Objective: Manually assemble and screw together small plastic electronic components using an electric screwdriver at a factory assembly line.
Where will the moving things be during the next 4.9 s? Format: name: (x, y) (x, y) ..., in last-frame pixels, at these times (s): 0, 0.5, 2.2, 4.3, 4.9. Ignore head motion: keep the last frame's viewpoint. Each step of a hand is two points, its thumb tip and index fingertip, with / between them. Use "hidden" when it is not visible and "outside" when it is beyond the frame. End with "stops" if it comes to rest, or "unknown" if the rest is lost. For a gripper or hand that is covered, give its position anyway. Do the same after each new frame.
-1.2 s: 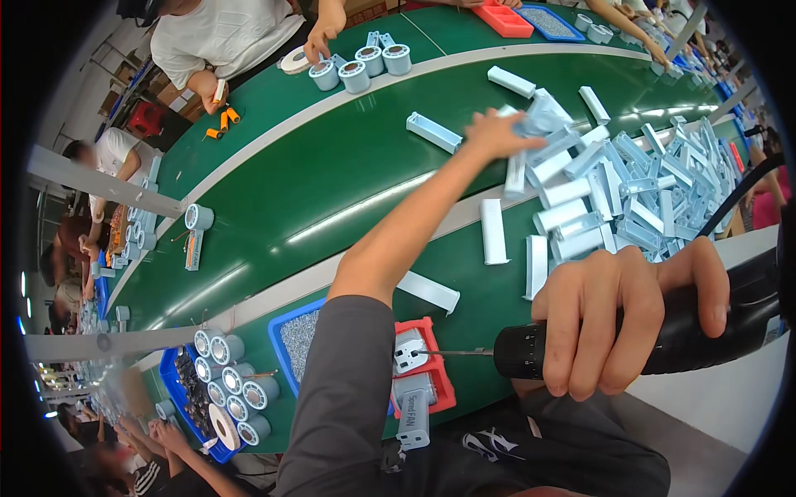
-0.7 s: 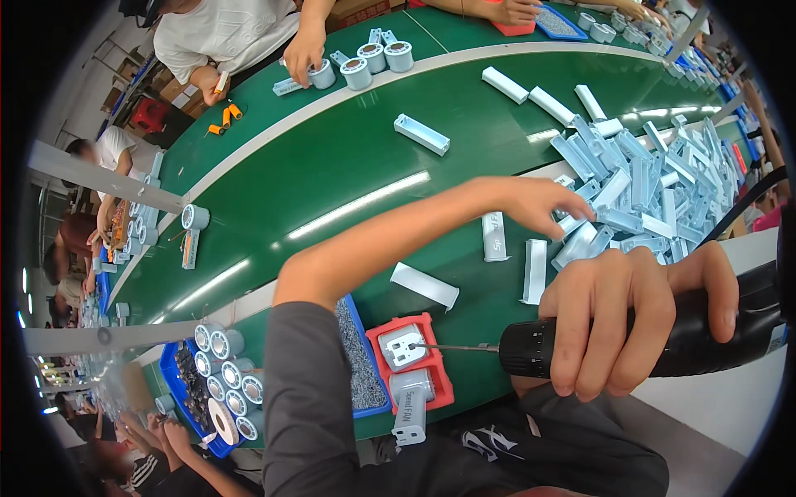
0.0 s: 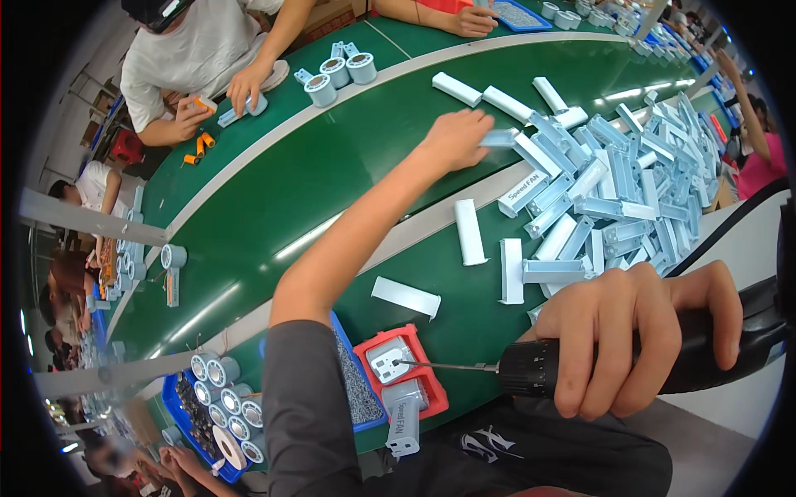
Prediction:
black electric screwdriver: (641, 354) (664, 343) (580, 357) hidden (457, 337)
pair of light blue handheld fan assemblies: (398, 385) (398, 385) (398, 385) (398, 385) (339, 359)
light blue plastic handle shell: (495, 138) (477, 103) hidden hidden hidden
left hand: (475, 149)/(480, 129) (450, 112)/(468, 82) (355, 201)/(361, 188) (400, 389)/(389, 367) (329, 379)/(317, 345)
right hand: (690, 391)/(731, 355) (695, 387)/(733, 343) (693, 401)/(731, 424) unknown

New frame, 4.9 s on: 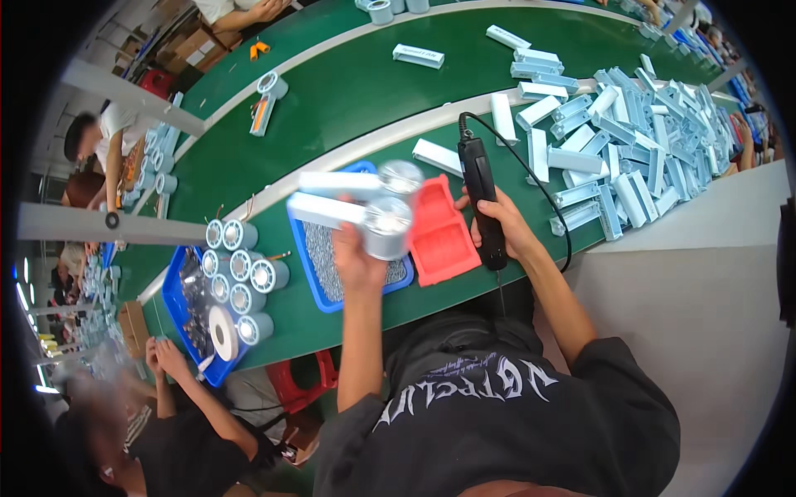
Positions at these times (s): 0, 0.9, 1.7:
pair of light blue handheld fan assemblies: (367, 207) (303, 112) (303, 112)
light blue plastic handle shell: (418, 56) (409, 70) (433, 149)
light blue plastic handle shell: (507, 39) (485, 40) (470, 58)
left hand: (354, 222)/(347, 193) (392, 70)/(399, 58) (434, 170)/(434, 135)
right hand: (476, 206)/(467, 194) (483, 60)/(486, 32) (505, 110)/(470, 66)

